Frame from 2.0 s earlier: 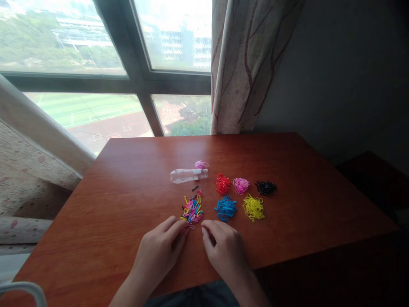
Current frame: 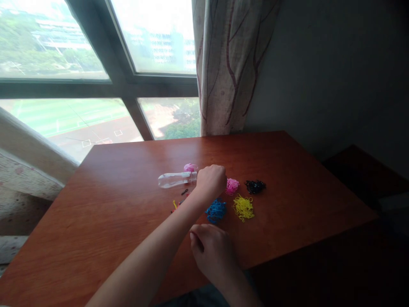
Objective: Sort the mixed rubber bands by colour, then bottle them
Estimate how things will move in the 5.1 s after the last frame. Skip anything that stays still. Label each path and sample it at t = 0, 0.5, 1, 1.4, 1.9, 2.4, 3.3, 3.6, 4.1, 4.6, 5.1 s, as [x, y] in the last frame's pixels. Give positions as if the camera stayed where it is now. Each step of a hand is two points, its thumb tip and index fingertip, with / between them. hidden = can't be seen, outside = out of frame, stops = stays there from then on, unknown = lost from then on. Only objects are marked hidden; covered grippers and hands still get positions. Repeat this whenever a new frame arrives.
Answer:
black rubber band: hidden hidden [174, 231] [174, 231] [175, 231] [179, 229] [264, 189] [261, 188] hidden hidden hidden
left hand: [221, 176]/[220, 179] [225, 178]/[223, 182] [191, 196]/[190, 202] [168, 220]/[169, 225] [166, 222]/[169, 226] [166, 223]/[170, 225] [169, 222]/[171, 224] [169, 223]/[171, 223] [169, 223]/[171, 224] [169, 224]/[171, 224] [173, 231]/[179, 230]
right hand: [196, 235]/[191, 238] [196, 235]/[191, 238] [196, 234]/[189, 235] [186, 232]/[180, 233] [176, 235]/[176, 237] [185, 230]/[181, 235] [267, 188]/[268, 192] [265, 187]/[265, 190] [242, 206]/[241, 207] [201, 231]/[196, 235] [199, 228]/[194, 230]

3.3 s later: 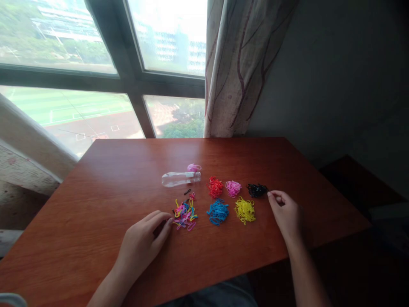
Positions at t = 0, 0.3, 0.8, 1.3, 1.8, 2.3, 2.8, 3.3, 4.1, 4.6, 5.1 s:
pink rubber band: hidden hidden [180, 228] [180, 228] [181, 228] [191, 225] [193, 218] [237, 182] hidden hidden hidden
left hand: [172, 221]/[173, 223] [171, 222]/[173, 223] [171, 222]/[173, 223] [171, 223]/[173, 224] [176, 231]/[181, 230] [186, 231]/[190, 231] [193, 219]/[194, 220] [233, 184]/[232, 186] [179, 214]/[182, 214] [170, 225]/[174, 224] [171, 225]/[175, 223]
right hand: [269, 192]/[270, 196] [267, 191]/[266, 194] [246, 209]/[244, 209] [204, 231]/[198, 235] [202, 229]/[196, 231] [202, 230]/[196, 233] [203, 230]/[197, 236] [203, 231]/[199, 237] [202, 230]/[196, 232] [202, 224]/[197, 218] [198, 221]/[193, 223]

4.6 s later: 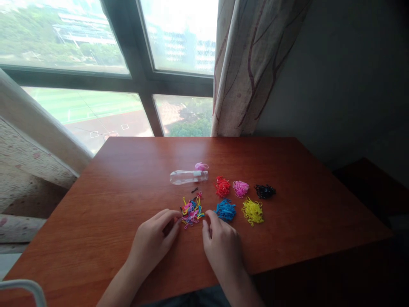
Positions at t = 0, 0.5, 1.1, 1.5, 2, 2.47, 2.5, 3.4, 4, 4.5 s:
blue rubber band: [201, 217] [196, 217] [190, 222] [214, 215] [227, 212] hidden hidden hidden hidden hidden
yellow rubber band: hidden hidden hidden [189, 223] [189, 223] [191, 223] [191, 223] [258, 212] [259, 214] hidden
right hand: [208, 222]/[204, 216] [205, 219]/[200, 221] [200, 224]/[195, 227] [221, 217]/[218, 220] [230, 213]/[227, 212] [199, 231]/[193, 225] [198, 230]/[193, 225] [261, 217]/[260, 215] [264, 219]/[262, 216] [217, 231]/[211, 231]

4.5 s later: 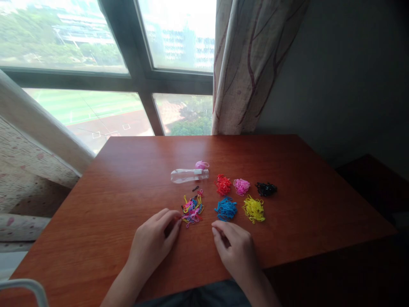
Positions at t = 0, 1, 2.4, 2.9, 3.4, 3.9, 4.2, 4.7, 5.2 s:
pink rubber band: hidden [179, 222] [242, 181] [239, 179] hidden hidden hidden hidden hidden
left hand: [180, 222]/[181, 220] [175, 225]/[176, 225] [238, 182]/[239, 182] [236, 177]/[237, 177] [235, 175]/[234, 177] [226, 179]/[223, 183] [195, 195]/[195, 197] [179, 212]/[182, 209] [181, 217]/[183, 218]
right hand: [218, 229]/[212, 229] [210, 232]/[204, 234] stops

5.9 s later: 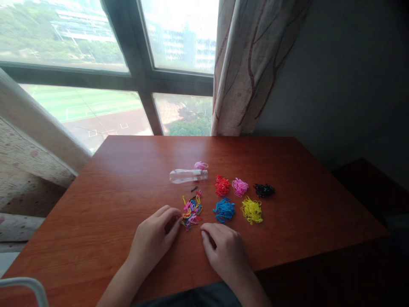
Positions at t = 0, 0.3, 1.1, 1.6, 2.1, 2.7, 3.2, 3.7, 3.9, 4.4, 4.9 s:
pink rubber band: hidden hidden [190, 227] [187, 226] [231, 192] [238, 178] [232, 180] [226, 177] hidden hidden hidden
left hand: [180, 219]/[181, 220] [181, 224]/[184, 223] [184, 229]/[186, 231] [182, 226]/[184, 228] [227, 189]/[228, 191] [237, 181]/[235, 174] [230, 177]/[231, 179] [223, 173]/[225, 173] [231, 175]/[230, 168] unknown

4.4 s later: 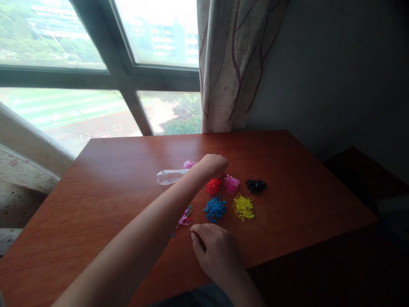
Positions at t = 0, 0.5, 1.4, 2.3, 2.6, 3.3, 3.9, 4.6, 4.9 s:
blue rubber band: [174, 235] [174, 235] [174, 235] [174, 233] [173, 236] [215, 214] hidden hidden hidden
right hand: [197, 234]/[191, 237] [197, 234]/[191, 237] [196, 234]/[191, 238] [180, 236]/[175, 240] [183, 237]/[180, 243] [218, 217]/[215, 222] [201, 230]/[196, 236] [194, 238]/[190, 244] [194, 238]/[189, 245]

